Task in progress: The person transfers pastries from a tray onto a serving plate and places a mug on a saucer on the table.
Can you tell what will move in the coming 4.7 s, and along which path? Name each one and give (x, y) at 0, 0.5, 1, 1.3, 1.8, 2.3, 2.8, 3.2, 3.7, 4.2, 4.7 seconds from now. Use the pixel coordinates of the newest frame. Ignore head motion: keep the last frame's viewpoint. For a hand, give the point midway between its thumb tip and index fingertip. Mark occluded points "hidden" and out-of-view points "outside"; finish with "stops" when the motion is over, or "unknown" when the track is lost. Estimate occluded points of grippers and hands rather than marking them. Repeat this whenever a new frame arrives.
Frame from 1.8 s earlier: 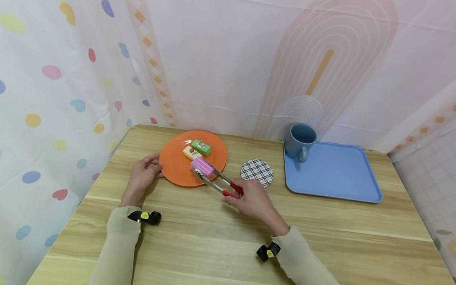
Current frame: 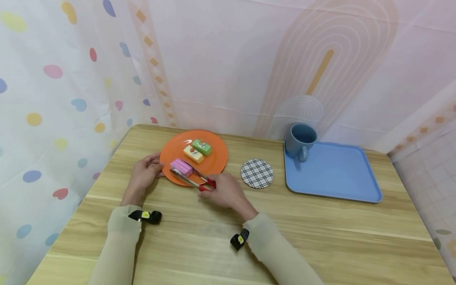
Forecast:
metal tongs with red handles: (203, 184) (200, 183) (201, 182) (201, 181) (203, 182) (205, 180) (207, 180) (210, 178) (217, 177) (228, 175) (238, 173)
right hand: (191, 187) (188, 189) (188, 184) (188, 187) (190, 187) (192, 182) (193, 183) (197, 184) (204, 186) (216, 181) (225, 183)

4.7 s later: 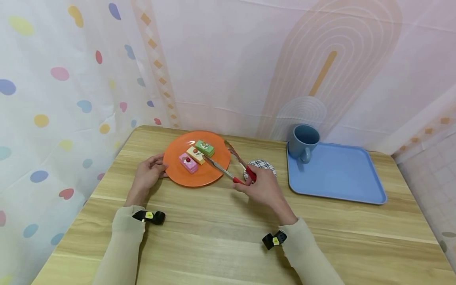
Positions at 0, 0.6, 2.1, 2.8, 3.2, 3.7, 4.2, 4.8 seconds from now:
metal tongs with red handles: (241, 174) (249, 176) (277, 176) (294, 177) (304, 178) (318, 181) (331, 185) (342, 190)
right hand: (228, 183) (235, 179) (261, 179) (277, 179) (288, 179) (302, 182) (315, 184) (326, 190)

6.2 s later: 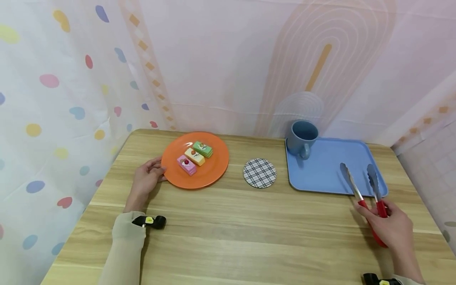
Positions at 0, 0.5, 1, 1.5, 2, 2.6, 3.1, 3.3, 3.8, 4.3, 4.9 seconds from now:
metal tongs with red handles: (370, 203) (374, 207) (375, 209) stops
left hand: (155, 161) (155, 161) (155, 161) (155, 161) (155, 161) (151, 157) (162, 152) (169, 151) (189, 155) (207, 160) (225, 167)
right hand: (354, 202) (361, 207) (358, 212) (357, 214) (359, 208) (363, 193) (355, 182) (351, 178) (336, 168) (322, 159) (310, 154)

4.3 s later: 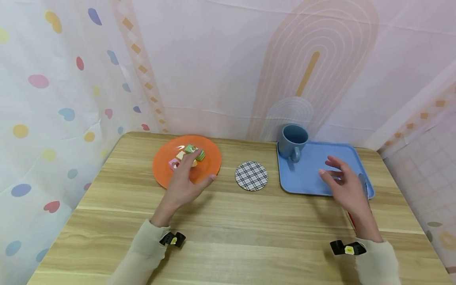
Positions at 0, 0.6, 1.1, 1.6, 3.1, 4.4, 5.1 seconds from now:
blue mug: (293, 141) (293, 141) (293, 141) (293, 141) (293, 141) (291, 141) (278, 144)
left hand: (199, 163) (217, 170) (227, 172) (233, 172) stops
right hand: (312, 162) (300, 156) (294, 150) (287, 150) (284, 151) (285, 151) (274, 155)

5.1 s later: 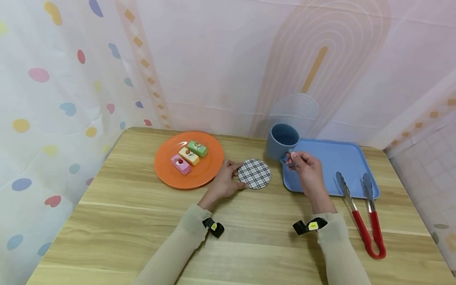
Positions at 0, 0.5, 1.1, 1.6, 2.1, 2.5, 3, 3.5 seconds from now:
blue mug: (282, 142) (273, 147) (267, 155) (261, 159) (258, 161) stops
left hand: (235, 173) (235, 173) (235, 173) (235, 173) (235, 173) (235, 173) (234, 172) (231, 163)
right hand: (278, 154) (271, 159) (265, 167) (260, 173) (257, 176) (256, 176) (255, 175) (265, 170)

